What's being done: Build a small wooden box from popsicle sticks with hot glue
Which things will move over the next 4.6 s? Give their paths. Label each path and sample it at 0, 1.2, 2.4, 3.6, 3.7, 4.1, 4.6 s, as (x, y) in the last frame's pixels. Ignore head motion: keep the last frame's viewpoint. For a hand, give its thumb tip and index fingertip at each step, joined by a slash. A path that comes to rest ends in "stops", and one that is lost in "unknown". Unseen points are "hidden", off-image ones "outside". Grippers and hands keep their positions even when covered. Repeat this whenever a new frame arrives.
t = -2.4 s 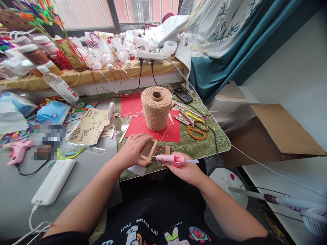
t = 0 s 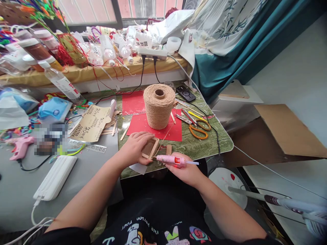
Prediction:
right hand: (166, 164)/(166, 164) (166, 164)/(169, 167) (166, 163)/(172, 168) (166, 163)/(168, 166) stops

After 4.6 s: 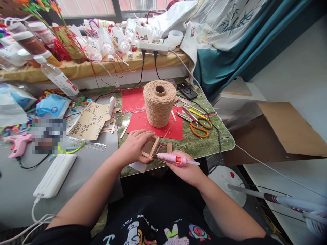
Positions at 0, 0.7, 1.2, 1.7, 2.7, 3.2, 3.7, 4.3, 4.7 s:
pink hot glue gun: (173, 159) (173, 158) (175, 156) (174, 157) (175, 154) (175, 152) (176, 151) (176, 151) (175, 154)
right hand: (167, 162)/(170, 164) (167, 161)/(170, 164) (167, 160)/(170, 161) (167, 160)/(171, 163) (168, 157)/(174, 161) (168, 156)/(173, 159) (169, 154)/(169, 153) (169, 155)/(169, 152) (169, 159)/(171, 160)

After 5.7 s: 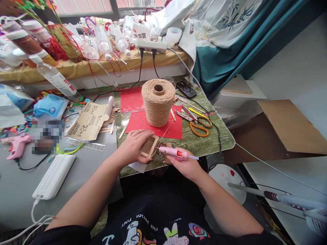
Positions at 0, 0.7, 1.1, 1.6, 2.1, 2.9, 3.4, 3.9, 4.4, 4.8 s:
pink hot glue gun: (174, 152) (175, 151) (175, 150) (176, 149) (176, 148) (176, 148) (176, 147) (177, 146) (177, 147) (176, 149)
right hand: (167, 157)/(166, 153) (167, 154)/(166, 148) (168, 153)/(166, 147) (168, 152)/(168, 149) (169, 153)/(169, 151) (168, 151)/(167, 145) (168, 150)/(166, 144) (169, 149)/(168, 145) (169, 150)/(168, 145) (168, 153)/(166, 146)

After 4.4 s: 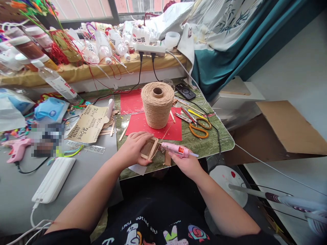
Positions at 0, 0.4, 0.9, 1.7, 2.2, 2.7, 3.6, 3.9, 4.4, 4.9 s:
pink hot glue gun: (176, 149) (176, 151) (174, 153) (172, 160) (172, 160) (172, 161) (171, 162) (172, 162) (173, 158) (177, 148)
right hand: (169, 152)/(168, 147) (168, 155)/(166, 148) (167, 158)/(165, 151) (166, 165)/(166, 166) (164, 164)/(165, 165) (165, 164)/(167, 167) (163, 166)/(167, 169) (165, 164)/(167, 168) (166, 162)/(167, 163) unknown

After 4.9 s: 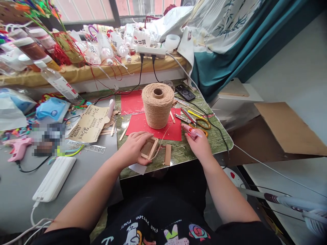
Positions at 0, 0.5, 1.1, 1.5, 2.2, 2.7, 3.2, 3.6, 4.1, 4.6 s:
pink hot glue gun: (176, 147) (181, 137) (179, 134) (194, 129) (194, 132) stops
strand of jute twine: (160, 146) (160, 146) (160, 146) (160, 146) (160, 146) (162, 145) (164, 146) (162, 144) (161, 139) (160, 138)

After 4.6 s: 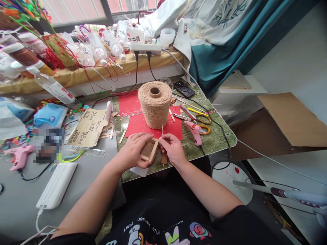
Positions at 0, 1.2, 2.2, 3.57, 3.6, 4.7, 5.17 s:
left hand: (150, 161)/(154, 137) (156, 156)/(156, 139) (159, 143)/(156, 135) (155, 149)/(159, 141) (155, 148)/(159, 141) (154, 144)/(153, 148) (156, 145)/(155, 136)

